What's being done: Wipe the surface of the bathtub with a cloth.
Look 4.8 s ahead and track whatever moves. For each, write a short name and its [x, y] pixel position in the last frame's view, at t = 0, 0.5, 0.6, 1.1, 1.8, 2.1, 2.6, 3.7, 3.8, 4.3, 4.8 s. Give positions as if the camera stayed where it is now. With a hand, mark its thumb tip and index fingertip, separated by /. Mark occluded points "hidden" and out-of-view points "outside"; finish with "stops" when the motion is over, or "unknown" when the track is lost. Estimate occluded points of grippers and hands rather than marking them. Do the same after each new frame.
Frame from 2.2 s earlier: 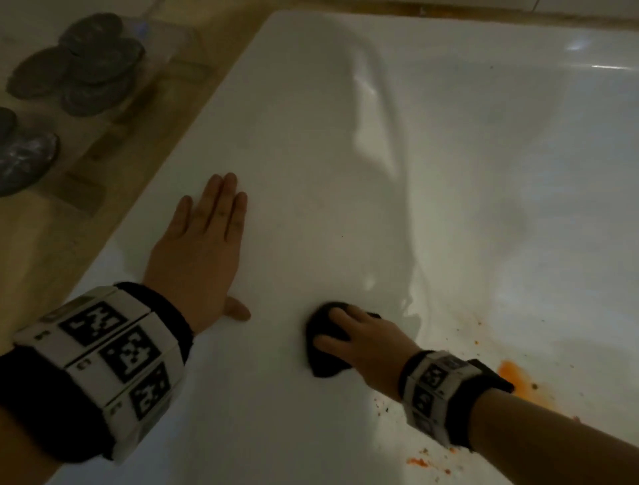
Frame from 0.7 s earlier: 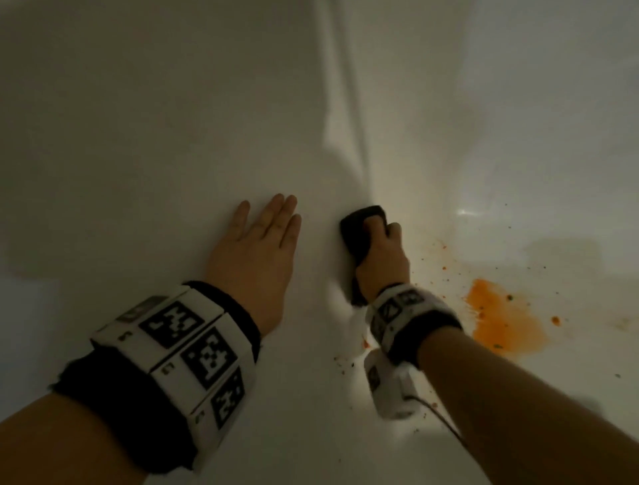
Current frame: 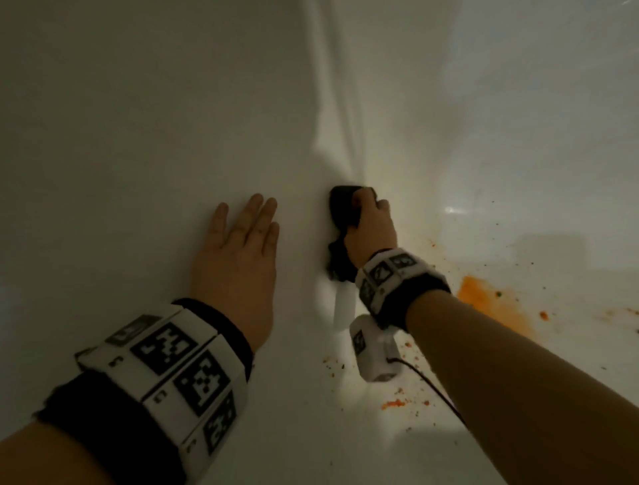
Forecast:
black cleaning cloth: [346, 222] [279, 456] [290, 435] [365, 359] [375, 407] [465, 203] [372, 327] [328, 452] [328, 451] [424, 248] [415, 263]
left hand: [258, 291]/[274, 211] [251, 339]/[280, 261] [258, 331]/[282, 260] [265, 345]/[288, 260] [301, 303]/[318, 249] [306, 294]/[319, 221] [310, 282]/[324, 219] [298, 299]/[291, 219] [298, 297]/[291, 218] [328, 298]/[334, 224] [335, 294]/[337, 221]
right hand: [348, 224]/[349, 195] [291, 470]/[273, 441] [295, 442]/[284, 414] [374, 351]/[365, 337] [384, 390]/[366, 368] [481, 212]/[484, 184] [380, 331]/[365, 313] [334, 459]/[314, 421] [325, 459]/[309, 431] [429, 245]/[435, 240] [412, 277]/[404, 242]

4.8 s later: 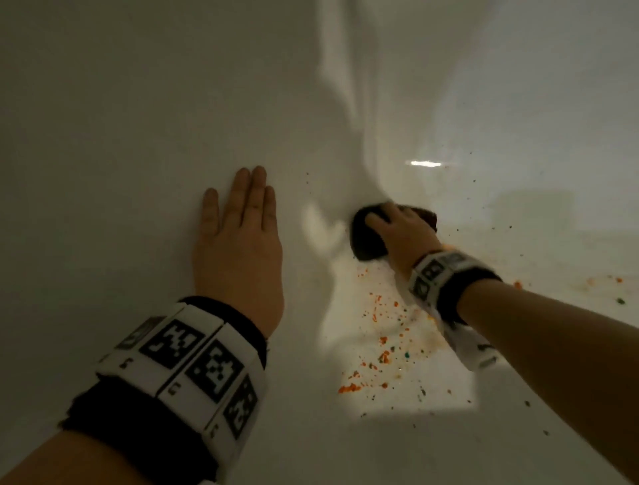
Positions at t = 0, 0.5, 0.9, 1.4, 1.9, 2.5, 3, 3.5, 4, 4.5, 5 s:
black cleaning cloth: [377, 230] [331, 138] [359, 315] [345, 227] [291, 298] [348, 323] [368, 359] outside [396, 402] hidden hidden
left hand: [267, 273]/[265, 177] [265, 270]/[239, 172] [257, 283]/[249, 187] [261, 284]/[252, 188] [252, 275]/[256, 189] [261, 326]/[275, 232] [262, 325]/[275, 235] [244, 392]/[269, 311] outside/[244, 381] unknown
right hand: [373, 247]/[365, 205] [356, 142]/[342, 101] [360, 315]/[334, 294] [354, 245]/[344, 204] [302, 316]/[292, 290] [354, 345]/[343, 342] [383, 405]/[355, 390] outside [410, 409]/[386, 378] unknown

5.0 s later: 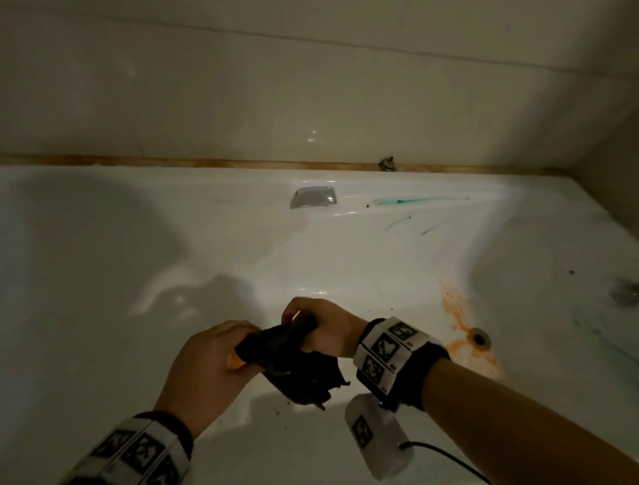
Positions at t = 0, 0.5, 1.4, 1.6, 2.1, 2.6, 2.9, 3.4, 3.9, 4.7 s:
black cleaning cloth: [293, 362] [475, 312] [578, 204] [561, 217] [511, 177] [449, 188] [499, 208] [410, 204] [428, 204] [377, 204]
left hand: [270, 363]/[269, 341] [471, 301]/[472, 296] [576, 185]/[548, 183] [476, 190]/[472, 177] [396, 183]/[389, 166] [383, 178]/[382, 170] [382, 180]/[385, 167] [381, 179]/[382, 168] [344, 193]/[348, 176] [341, 236]/[346, 206]
right hand: [296, 341]/[278, 326] [480, 311]/[473, 301] [570, 204]/[568, 193] [554, 208]/[560, 200] [512, 153]/[516, 168] [449, 182]/[448, 178] [504, 199]/[506, 196] [412, 197]/[407, 199] [429, 201]/[432, 184] [381, 214]/[374, 192]

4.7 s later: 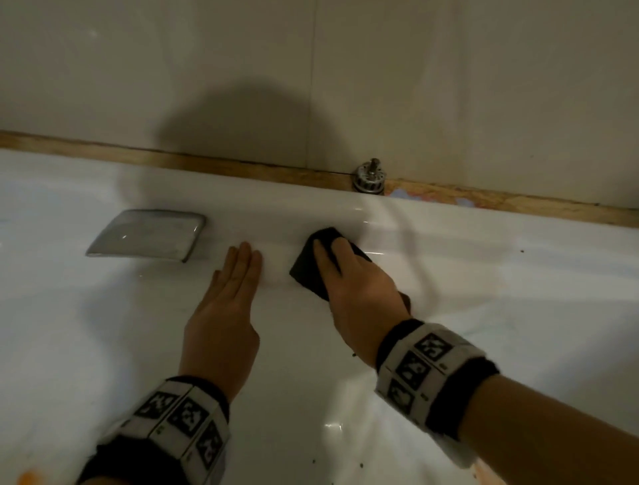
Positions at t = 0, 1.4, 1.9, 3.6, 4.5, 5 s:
black cleaning cloth: [324, 265] [384, 358] [507, 339] [492, 359] [617, 424] outside
left hand: [225, 329]/[252, 260] [225, 328]/[252, 256] [299, 332]/[333, 262] [305, 335]/[335, 261] unknown
right hand: [331, 292]/[322, 235] [374, 365]/[367, 331] [520, 343]/[561, 329] [516, 363]/[532, 351] [631, 430]/[601, 395] outside

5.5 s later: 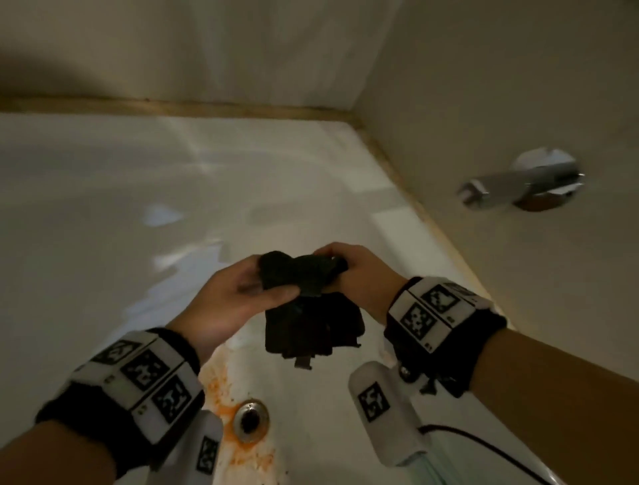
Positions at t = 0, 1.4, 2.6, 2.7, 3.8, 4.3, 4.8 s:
black cleaning cloth: [308, 303] [383, 217] [499, 396] [497, 392] [502, 391] [541, 413] [604, 472]
left hand: [293, 289]/[294, 262] [425, 241]/[420, 217] [544, 463]/[564, 421] [541, 462]/[568, 416] outside/[486, 392] outside/[456, 448] outside
right hand: [313, 284]/[305, 260] [458, 377]/[457, 290] [575, 429]/[511, 377] [575, 430]/[510, 380] [522, 388]/[502, 360] [557, 450]/[515, 383] outside/[562, 420]

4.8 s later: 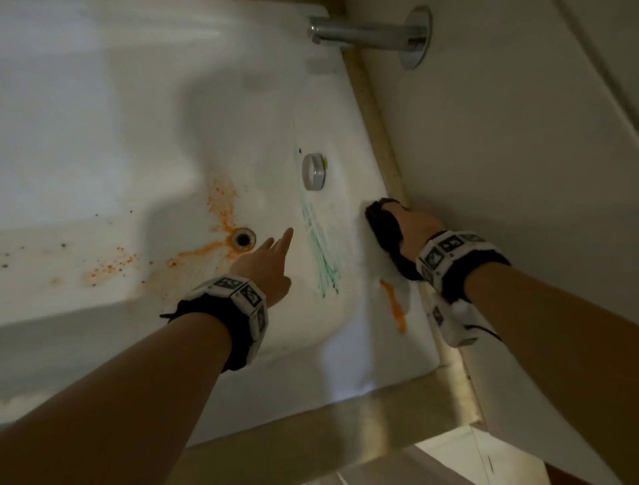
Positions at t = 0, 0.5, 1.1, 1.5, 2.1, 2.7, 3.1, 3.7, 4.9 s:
black cleaning cloth: [387, 232] [382, 280] [334, 329] [371, 352] [293, 313] [200, 388] [250, 392] [80, 357] outside
left hand: [282, 273]/[290, 223] [288, 365]/[277, 303] [246, 413]/[248, 320] [215, 413]/[208, 327] [94, 469]/[82, 363] [28, 481]/[18, 381] outside outside outside
right hand: [372, 233]/[381, 208] [381, 291]/[376, 256] [324, 346]/[328, 296] [369, 372]/[388, 319] [288, 309]/[311, 281] [194, 401]/[222, 348] [235, 410]/[268, 353] [79, 371]/[96, 323] outside

